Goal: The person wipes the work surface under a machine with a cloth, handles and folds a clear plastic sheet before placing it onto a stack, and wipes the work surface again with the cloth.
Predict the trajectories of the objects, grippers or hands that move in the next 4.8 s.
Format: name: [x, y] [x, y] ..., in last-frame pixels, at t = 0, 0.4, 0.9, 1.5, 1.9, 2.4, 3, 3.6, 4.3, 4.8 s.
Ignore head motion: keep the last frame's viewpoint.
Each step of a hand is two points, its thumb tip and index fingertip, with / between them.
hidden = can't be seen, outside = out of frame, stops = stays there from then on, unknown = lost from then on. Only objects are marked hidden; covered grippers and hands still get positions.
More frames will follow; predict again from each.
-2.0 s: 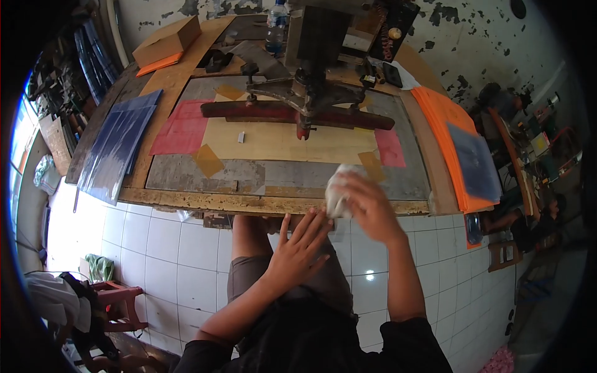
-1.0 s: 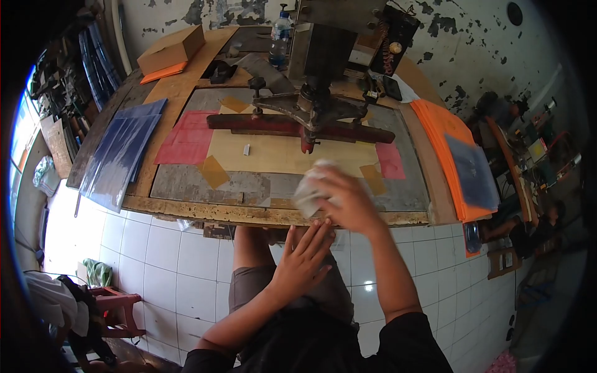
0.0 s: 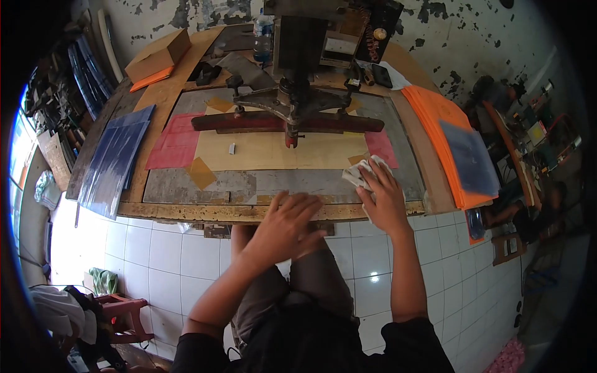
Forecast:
white cloth: [365, 174] [347, 175] [381, 177] [394, 175] [329, 203] [370, 181] [342, 210] [387, 195] [399, 189] [336, 205]
left hand: [320, 233]/[319, 203] [292, 199]/[296, 178] [291, 194]/[295, 178] [298, 197]/[297, 176] [298, 201]/[296, 174] [313, 204]/[320, 182] [320, 202]/[320, 176] [320, 205]/[325, 188] [318, 200]/[326, 184] [317, 198]/[324, 185]
right hand: [361, 189]/[363, 168] [340, 195]/[338, 171] [379, 183]/[381, 167] [393, 178]/[393, 164] [326, 223]/[322, 203] [367, 189]/[368, 174] [333, 226]/[327, 214] [391, 203]/[393, 183] [399, 194]/[401, 182] [335, 221]/[330, 206]

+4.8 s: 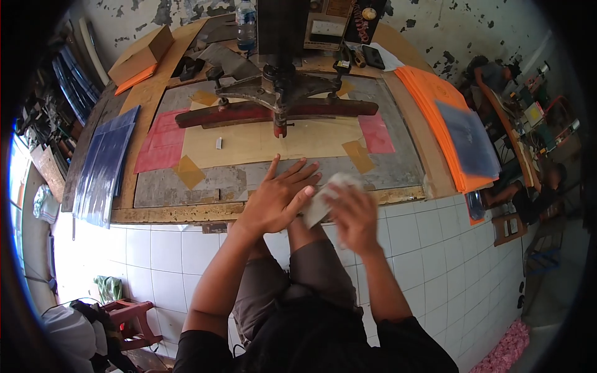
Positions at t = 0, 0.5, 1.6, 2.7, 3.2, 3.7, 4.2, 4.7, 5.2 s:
white cloth: [331, 196] [428, 162] [437, 168] [339, 171] [333, 162] [313, 157] [303, 144] [387, 124] [386, 143]
clear plastic sheet: [340, 185] [340, 185] [350, 164] [336, 174] stops
left hand: [310, 190]/[317, 175] [317, 240]/[320, 193] [305, 232]/[301, 202] [317, 232]/[312, 200] [305, 229]/[303, 198] stops
right hand: [331, 213]/[325, 198] [429, 159]/[432, 148] [410, 176]/[409, 162] [352, 185]/[347, 173] [315, 178]/[330, 162] [321, 177]/[310, 162] [306, 158]/[299, 147] [387, 136]/[384, 123] [388, 158]/[385, 145]

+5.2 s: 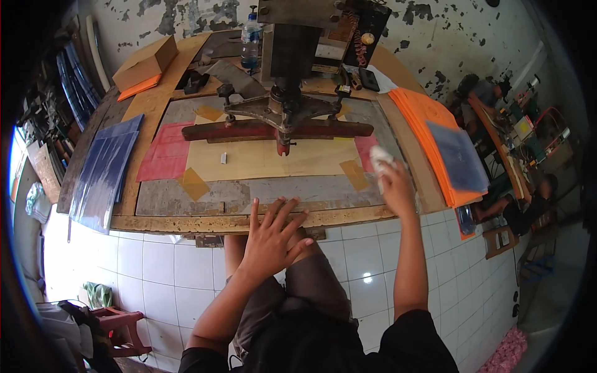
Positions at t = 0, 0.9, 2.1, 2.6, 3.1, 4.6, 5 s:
white cloth: [381, 162] [373, 171] [394, 194] [379, 165] [391, 195] [390, 207] [433, 182]
left hand: [309, 241]/[305, 213] [302, 234]/[299, 207] [307, 234]/[302, 208] [313, 219]/[312, 193] [308, 216]/[312, 197] [308, 215]/[312, 199] [308, 228]/[311, 202]
right hand: [382, 176]/[379, 164] [376, 186]/[373, 174] [386, 208]/[391, 194] [374, 178]/[376, 164] [385, 213]/[388, 200] [379, 220]/[384, 209] [430, 188]/[434, 176]

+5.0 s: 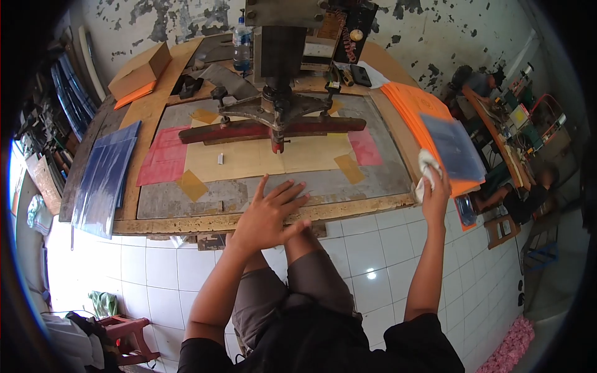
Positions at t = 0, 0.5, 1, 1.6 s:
clear plastic sheet: [328, 184] [328, 184] [318, 227] [307, 226]
left hand: [305, 222]/[307, 197] [288, 242]/[299, 226] [291, 231]/[233, 209] [245, 219]/[233, 198]
right hand: [425, 178]/[428, 166] [377, 219]/[382, 190] [371, 239]/[369, 229] [378, 216]/[355, 218]

